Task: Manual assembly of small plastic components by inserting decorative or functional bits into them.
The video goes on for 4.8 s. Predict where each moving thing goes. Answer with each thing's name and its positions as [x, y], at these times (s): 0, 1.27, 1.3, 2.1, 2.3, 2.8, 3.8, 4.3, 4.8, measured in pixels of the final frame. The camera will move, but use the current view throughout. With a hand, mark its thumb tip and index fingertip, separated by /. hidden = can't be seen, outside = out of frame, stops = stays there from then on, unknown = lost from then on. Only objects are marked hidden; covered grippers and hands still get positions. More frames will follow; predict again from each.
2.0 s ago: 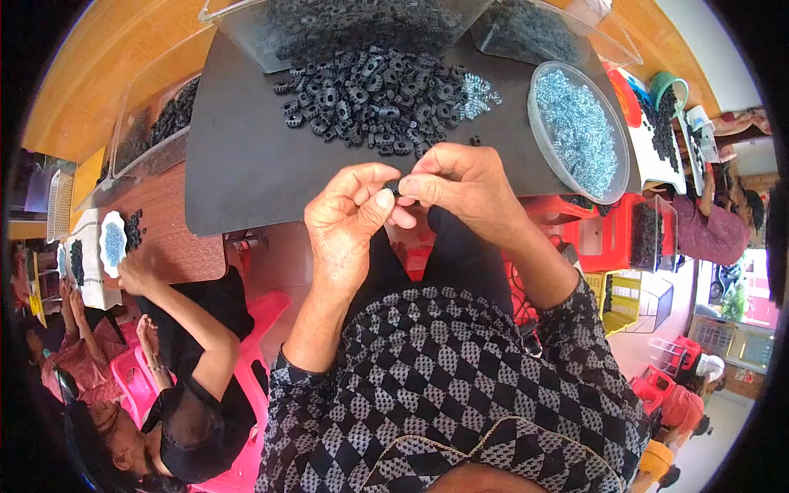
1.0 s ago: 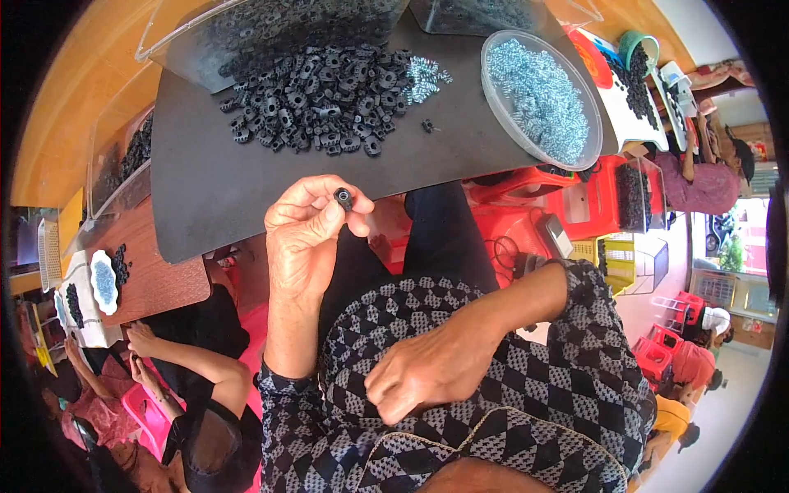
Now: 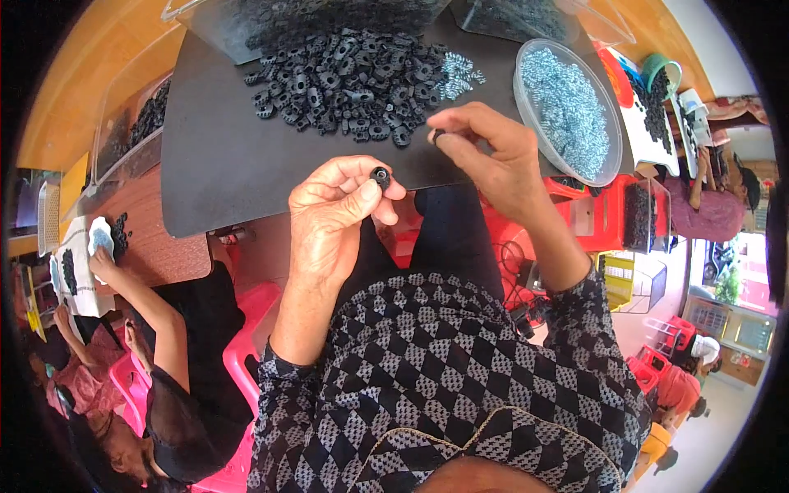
black cord lock body: [381, 177] [374, 185] [374, 185] [377, 198] [373, 200] [372, 197] [371, 186] stops
small black plunger: [438, 136] [385, 178] [386, 178] [389, 192] hidden hidden hidden hidden hidden
left hand: [375, 179]/[383, 167] [377, 189]/[375, 169] [376, 189]/[374, 168] [383, 205]/[380, 186] [381, 206]/[377, 187] [372, 202]/[375, 189] [369, 191]/[370, 176] [360, 186]/[362, 175] [352, 179]/[367, 171]
right hand: [444, 141]/[439, 124] [399, 181]/[386, 163] [400, 181]/[386, 164] [399, 195]/[387, 182] [396, 188]/[382, 181] [388, 209]/[380, 177] [379, 199]/[371, 163] [372, 195]/[361, 169] [370, 203]/[374, 156]

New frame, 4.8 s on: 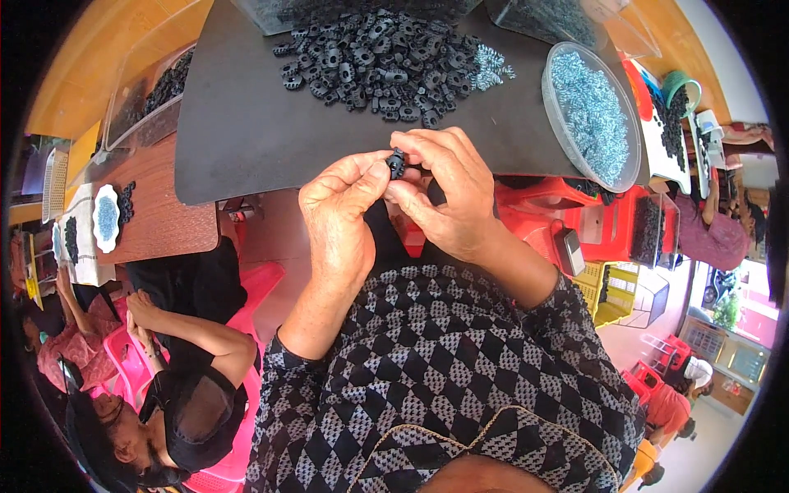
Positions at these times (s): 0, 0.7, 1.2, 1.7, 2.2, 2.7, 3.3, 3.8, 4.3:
black cord lock body: [396, 165] [403, 175] [473, 129] hidden hidden hidden hidden hidden hidden
left hand: [379, 159]/[394, 153] [385, 170]/[401, 173] [414, 162]/[412, 145] [421, 142]/[420, 123] [409, 155]/[417, 131] [405, 161]/[411, 137] [405, 151]/[403, 133] stops
right hand: [393, 186]/[403, 138] [400, 184]/[408, 154] [469, 135]/[483, 106] outside [531, 43]/[529, 32] [492, 90]/[499, 85] [493, 87]/[493, 80] [502, 93]/[499, 80] [484, 96]/[491, 93]

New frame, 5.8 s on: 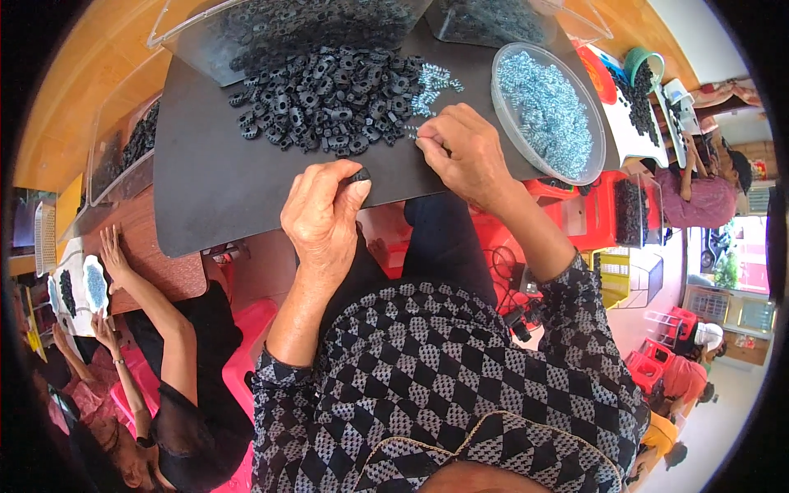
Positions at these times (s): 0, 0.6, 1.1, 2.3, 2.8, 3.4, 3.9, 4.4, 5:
black cord lock body: [359, 176] [355, 177] [352, 183] [368, 225] [362, 205] [354, 195] [364, 194] [362, 195] [367, 203]
small metal spring: [413, 131] [380, 163] [366, 188] hidden hidden hidden hidden hidden hidden
small black plunger: hidden hidden hidden hidden hidden hidden [378, 176] [372, 184] [373, 192]
left hand: [364, 182]/[354, 169] [361, 182]/[354, 161] [344, 179]/[340, 160] [370, 227]/[370, 209] [360, 211]/[359, 194] [356, 202]/[352, 185] [364, 200]/[362, 184] [364, 202]/[363, 183] [372, 213]/[370, 191]
right hand: [426, 139]/[430, 132] [395, 168]/[398, 159] [382, 189]/[380, 179] [383, 227]/[390, 225] [401, 147]/[404, 136] [391, 165]/[391, 150] [387, 173]/[380, 164] [383, 184]/[377, 171] [382, 194]/[385, 182]

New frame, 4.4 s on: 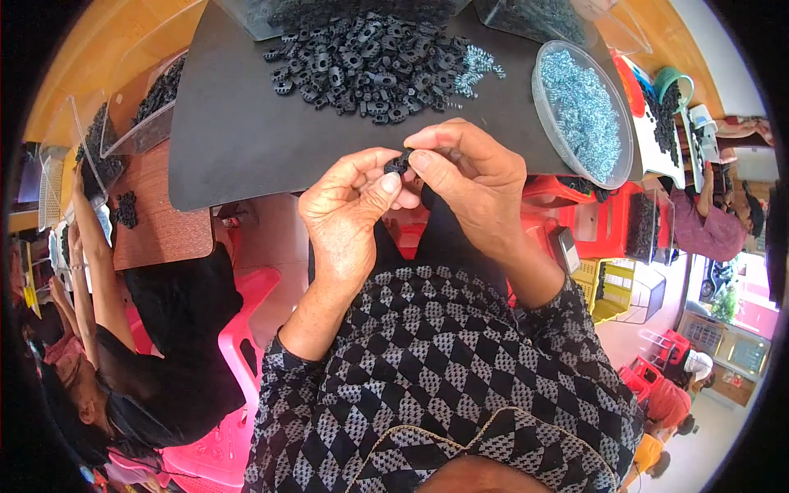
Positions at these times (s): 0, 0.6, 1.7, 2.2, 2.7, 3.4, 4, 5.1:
black cord lock body: [394, 166] [399, 175] [396, 182] [394, 189] [394, 187] [395, 187] [409, 183] hidden
small black plunger: [407, 155] [406, 164] [409, 173] [405, 180] hidden hidden hidden hidden
left hand: [395, 173]/[396, 153] [402, 186]/[401, 164] [398, 192]/[401, 169] [396, 194]/[400, 174] [392, 188]/[396, 170] [391, 187]/[395, 177] [396, 179]/[403, 178] [389, 135]/[388, 114]
right hand: [419, 157]/[414, 143] [415, 168]/[420, 155] [418, 178]/[418, 164] [411, 188]/[411, 179] [407, 183]/[416, 175] [404, 202]/[408, 176] [409, 200]/[419, 165] outside

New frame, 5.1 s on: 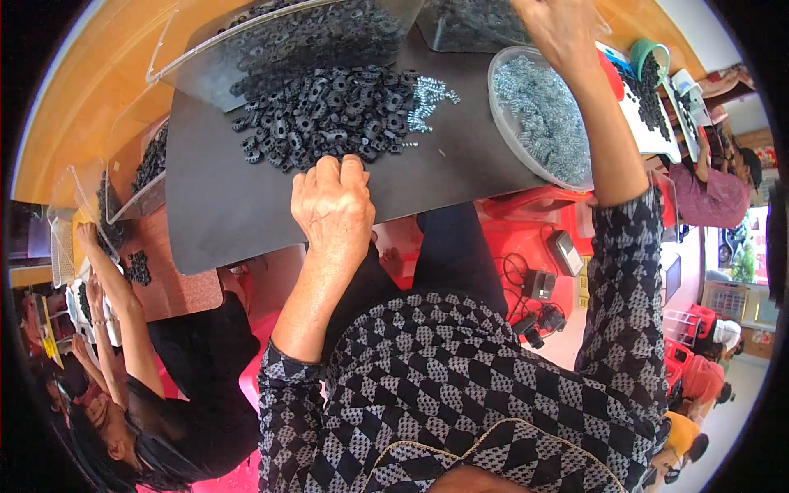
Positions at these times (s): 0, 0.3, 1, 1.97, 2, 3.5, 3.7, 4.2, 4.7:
black cord lock body: hidden [357, 169] [354, 189] [365, 199] [364, 200] [370, 204] [371, 205] [371, 209] [369, 221]
small metal spring: [409, 144] [409, 144] hidden [376, 194] [374, 198] hidden hidden hidden hidden
small black plunger: hidden hidden hidden hidden hidden [391, 179] [381, 198] [378, 203] [377, 214]
left hand: [361, 178]/[355, 160] [352, 175]/[350, 167] [349, 186]/[353, 166] [360, 203]/[352, 186] [361, 203]/[354, 185] [371, 212]/[368, 194] [373, 212]/[372, 193] [375, 217]/[375, 197] [374, 225]/[372, 209]
right hand: outside outside [420, 144]/[424, 136] [388, 199]/[389, 192] [388, 201]/[390, 195] [399, 177]/[408, 169] [390, 193]/[392, 187] [390, 201]/[388, 191] [388, 210]/[383, 204]

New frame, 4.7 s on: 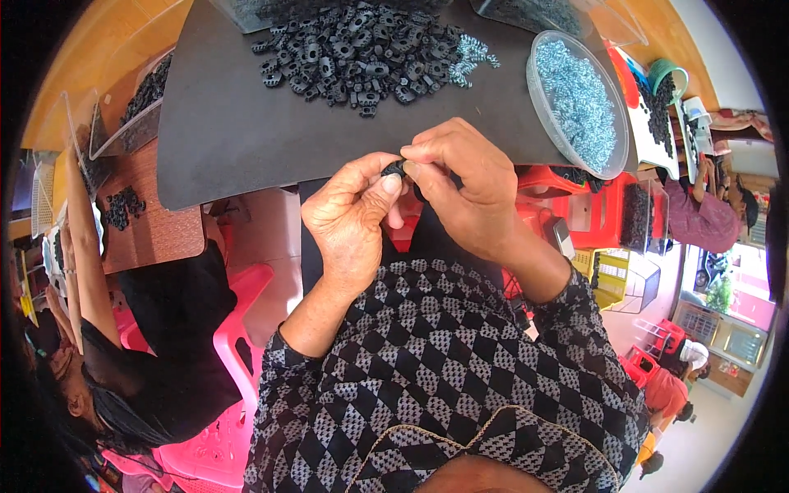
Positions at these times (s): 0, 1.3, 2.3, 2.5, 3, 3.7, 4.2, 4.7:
black cord lock body: [393, 170] [388, 173] [395, 166] [393, 167] [391, 181] [563, 25] hidden hidden
left hand: [398, 176]/[397, 158] [388, 176]/[390, 166] [379, 168]/[388, 160] [377, 170]/[386, 161] [383, 181]/[386, 168] [361, 136]/[362, 108] [365, 127]/[359, 100] [375, 122]/[373, 101]
right hand: [416, 162]/[415, 153] [402, 187]/[400, 151] [395, 184]/[395, 138] [397, 181]/[396, 139] [393, 189]/[390, 155] [549, 38]/[558, 9] outside outside

